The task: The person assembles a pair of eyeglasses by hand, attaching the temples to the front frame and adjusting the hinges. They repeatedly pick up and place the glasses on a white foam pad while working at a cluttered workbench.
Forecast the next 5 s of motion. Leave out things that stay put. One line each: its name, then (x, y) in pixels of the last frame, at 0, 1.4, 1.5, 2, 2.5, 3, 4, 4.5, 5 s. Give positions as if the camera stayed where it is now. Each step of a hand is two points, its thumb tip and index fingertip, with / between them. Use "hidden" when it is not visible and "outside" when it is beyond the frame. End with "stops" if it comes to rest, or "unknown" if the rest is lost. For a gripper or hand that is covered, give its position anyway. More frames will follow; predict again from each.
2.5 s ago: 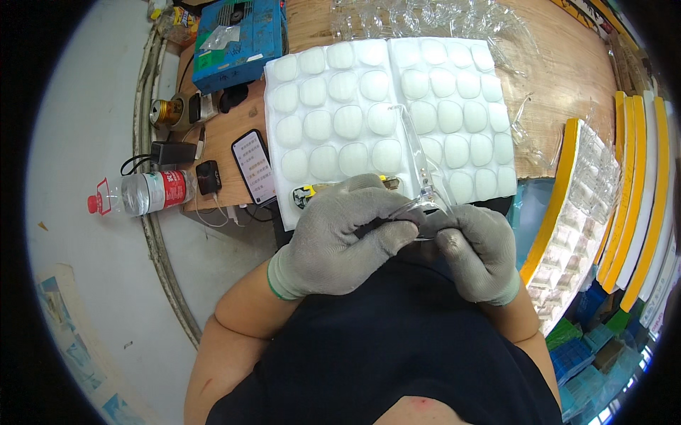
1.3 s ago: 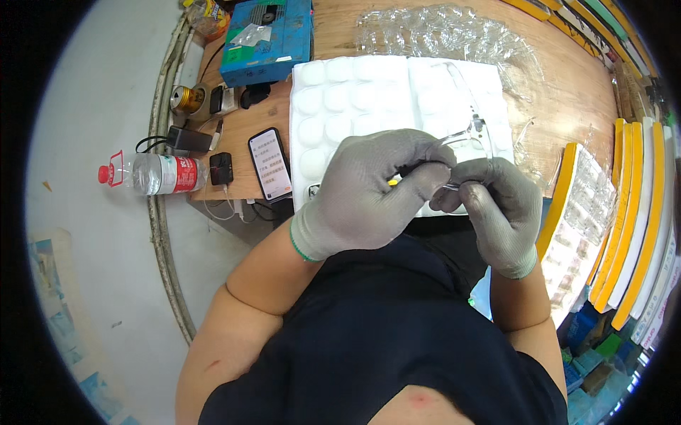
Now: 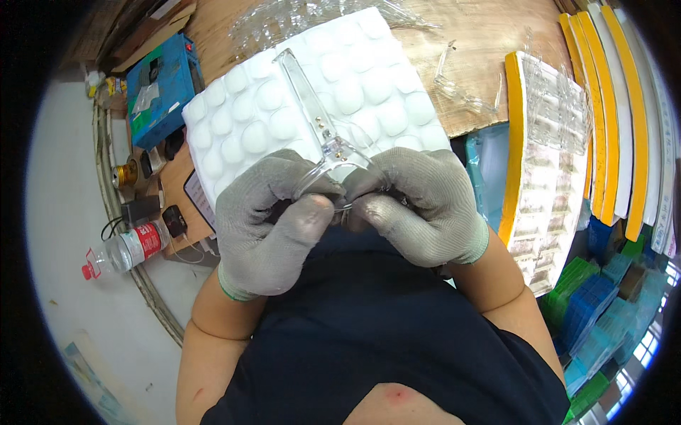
clear eyeglasses: (336, 165) (459, 90) (460, 91) (549, 163) (537, 152) (543, 155) hidden hidden hidden
clear eyeglasses stack: (466, 90) (466, 90) (467, 88) (552, 165) (537, 153) (541, 158) hidden hidden hidden
clear eyeglasses: hidden hidden hidden hidden hidden hidden (196, 51) (289, 126) (311, 156)
clear lens: hidden hidden hidden hidden hidden hidden hidden (321, 111) (332, 165)
left hand: (327, 200)/(332, 187) (349, 183)/(350, 174) (354, 184)/(354, 176) (395, 189)/(394, 184) (373, 195)/(372, 188) (313, 169)/(313, 160) (197, 44)/(201, 36) (268, 167)/(276, 149) (292, 204)/(307, 191)
right hand: (367, 204)/(356, 195) (464, 106)/(463, 97) (461, 105)/(460, 97) (542, 180)/(545, 164) (528, 172)/(531, 152) (536, 165)/(564, 163) (371, 82)/(370, 62) (323, 115)/(316, 97) (341, 182)/(335, 172)

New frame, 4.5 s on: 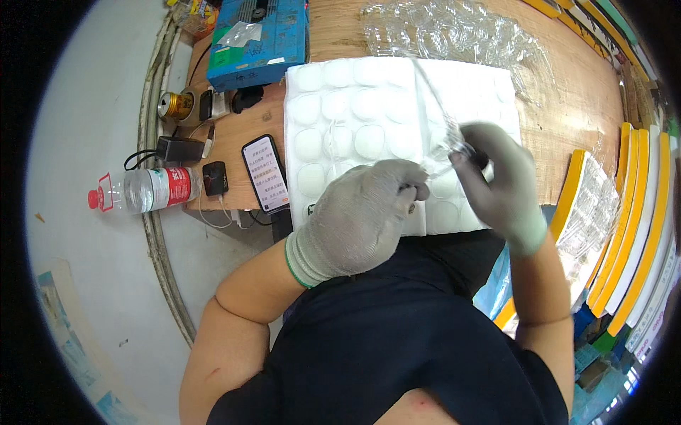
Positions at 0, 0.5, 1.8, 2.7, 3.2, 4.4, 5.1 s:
clear eyeglasses: (434, 157) (472, 204) (473, 249) (493, 229) (473, 222) (478, 233) (502, 212)
clear lens: (460, 155) (485, 222) (493, 252) hidden hidden hidden hidden
clear lens: hidden hidden hidden (376, 79) (453, 241) (469, 250) hidden
left hand: (408, 191)/(418, 175) (447, 245)/(447, 232) (447, 272)/(454, 255) (403, 108)/(386, 89) (448, 243)/(437, 214) (456, 271)/(461, 246) (480, 245)/(484, 222)
right hand: (459, 159)/(462, 140) (487, 239)/(483, 228) (467, 271)/(466, 258) (501, 262)/(504, 238) (462, 253)/(457, 234) (470, 264)/(463, 259) (493, 242)/(490, 233)

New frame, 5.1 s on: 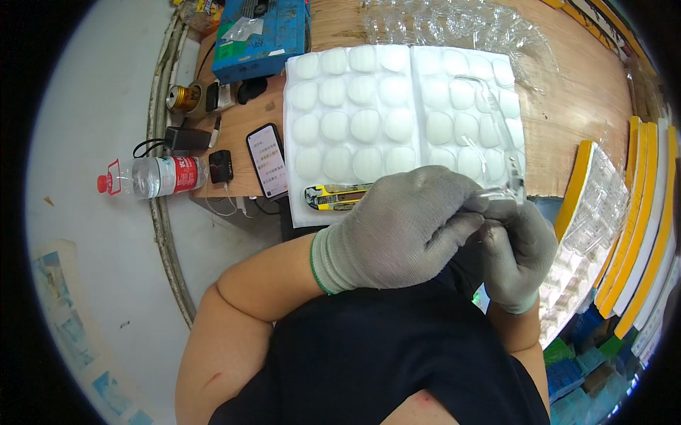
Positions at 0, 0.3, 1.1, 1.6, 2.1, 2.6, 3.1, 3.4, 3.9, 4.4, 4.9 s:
clear eyeglasses: (496, 191) (557, 139) (546, 171) stops
clear eyeglasses: hidden hidden (347, 39) (429, 150) (439, 218) (427, 206) (442, 236) (440, 227) (451, 188) (454, 269) (514, 215)
clear lens: hidden hidden (460, 120) (447, 160) (454, 224) (440, 213) (456, 248) (459, 232) (467, 186) hidden hidden
left hand: (471, 224)/(474, 199) (390, 39)/(376, 19) (353, 44)/(353, 36) (422, 178)/(427, 173) (425, 240)/(428, 229) (414, 225)/(413, 221) (416, 251)/(422, 243) (426, 255)/(429, 237) (431, 211)/(429, 192) (426, 279)/(420, 264) (404, 130)/(389, 120)
right hand: (486, 223)/(483, 214) (542, 162)/(543, 155) (447, 141)/(453, 125) (459, 182)/(465, 156) (465, 237)/(463, 231) (452, 223)/(447, 223) (455, 270)/(451, 259) (452, 260)/(453, 254) (449, 207)/(451, 194) (458, 281)/(461, 262) (487, 255)/(510, 196)

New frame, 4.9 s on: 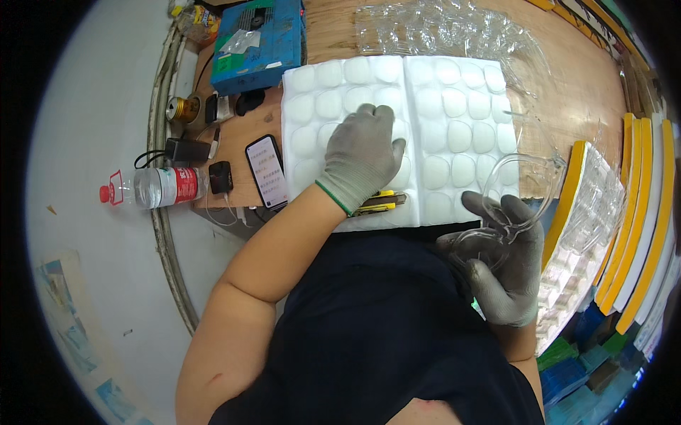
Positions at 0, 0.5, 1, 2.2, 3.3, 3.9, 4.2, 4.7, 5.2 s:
clear eyeglasses: (505, 218) (450, 225) (443, 226) (425, 239) (459, 221) (454, 222) (459, 235) (532, 164) (538, 168)
clear lens: (385, 106) (423, 233) (431, 239) hidden hidden hidden hidden hidden hidden
left hand: (398, 139)/(383, 130) (409, 242)/(405, 225) (427, 266)/(426, 247) (420, 267)/(421, 251) (427, 247)/(425, 222) (433, 236)/(434, 218) (440, 240)/(447, 223) (388, 168)/(395, 154) (363, 30)/(359, 34)
right hand: (481, 257)/(501, 199) (434, 261)/(432, 236) (451, 257)/(430, 257) (427, 260)/(419, 242) (444, 249)/(441, 242) (456, 240)/(452, 217) (457, 236)/(450, 212) (529, 178)/(528, 172) (523, 174)/(528, 150)

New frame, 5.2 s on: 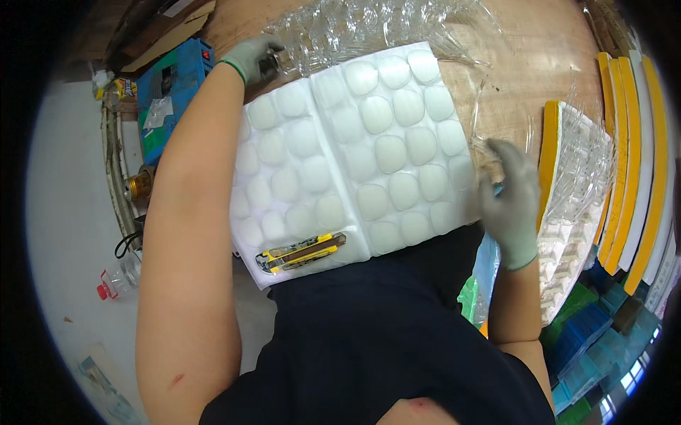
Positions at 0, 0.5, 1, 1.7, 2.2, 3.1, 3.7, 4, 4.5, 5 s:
clear eyeglasses: (282, 55) (230, 138) (314, 236) (328, 260) (372, 295) (451, 246) (374, 298) (368, 285) (381, 283) (390, 261)
clear lens: hidden (354, 237) (315, 272) (340, 269) (389, 300) hidden hidden hidden hidden hidden
clear lens: hidden hidden hidden hidden hidden (326, 210) (346, 322) (361, 297) hidden hidden
left hand: (280, 42)/(279, 47) (238, 173)/(244, 153) (313, 275)/(324, 255) (316, 298)/(326, 280) (351, 327)/(351, 312) (342, 213)/(326, 200) (339, 337)/(349, 311) (350, 325)/(356, 305) (352, 321)/(357, 297) (368, 290)/(372, 274)
right hand: (482, 173)/(485, 144) (357, 240)/(354, 224) (347, 275)/(334, 259) (359, 282)/(358, 277) (384, 320)/(382, 311) (416, 284)/(420, 226) (390, 320)/(375, 303) (392, 307)/(374, 302) (392, 294)/(375, 291) (399, 286)/(384, 275)

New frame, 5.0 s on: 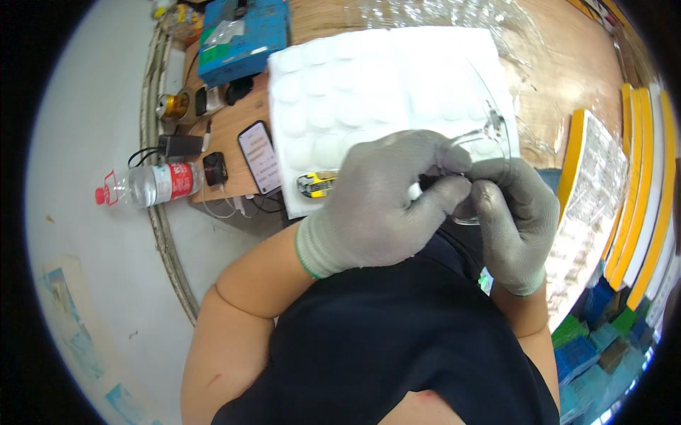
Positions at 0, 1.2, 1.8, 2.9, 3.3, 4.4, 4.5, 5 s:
clear eyeglasses: hidden (515, 132) (597, 231) hidden hidden hidden hidden hidden
clear eyeglasses: (539, 143) (528, 134) (605, 235) hidden hidden hidden hidden hidden
clear eyeglasses: (479, 154) (523, 129) (602, 230) hidden hidden hidden hidden hidden
clear eyeglasses: hidden hidden hidden hidden (358, 20) (445, 141) (445, 161) (429, 204)
clear lens: hidden hidden hidden hidden hidden (456, 152) (457, 166) (443, 208)
left hand: (457, 181)/(458, 170) (473, 186)/(473, 174) (529, 247)/(521, 244) (350, 108)/(349, 99) (357, 10)/(350, 13) (424, 179)/(429, 159) (426, 192)/(426, 175) (406, 231)/(410, 223)
right hand: (483, 183)/(467, 175) (517, 145)/(517, 137) (592, 239)/(598, 229) (574, 212)/(585, 207) (480, 58)/(481, 43) (467, 165)/(470, 138) (469, 184)/(472, 158) (451, 224)/(442, 217)

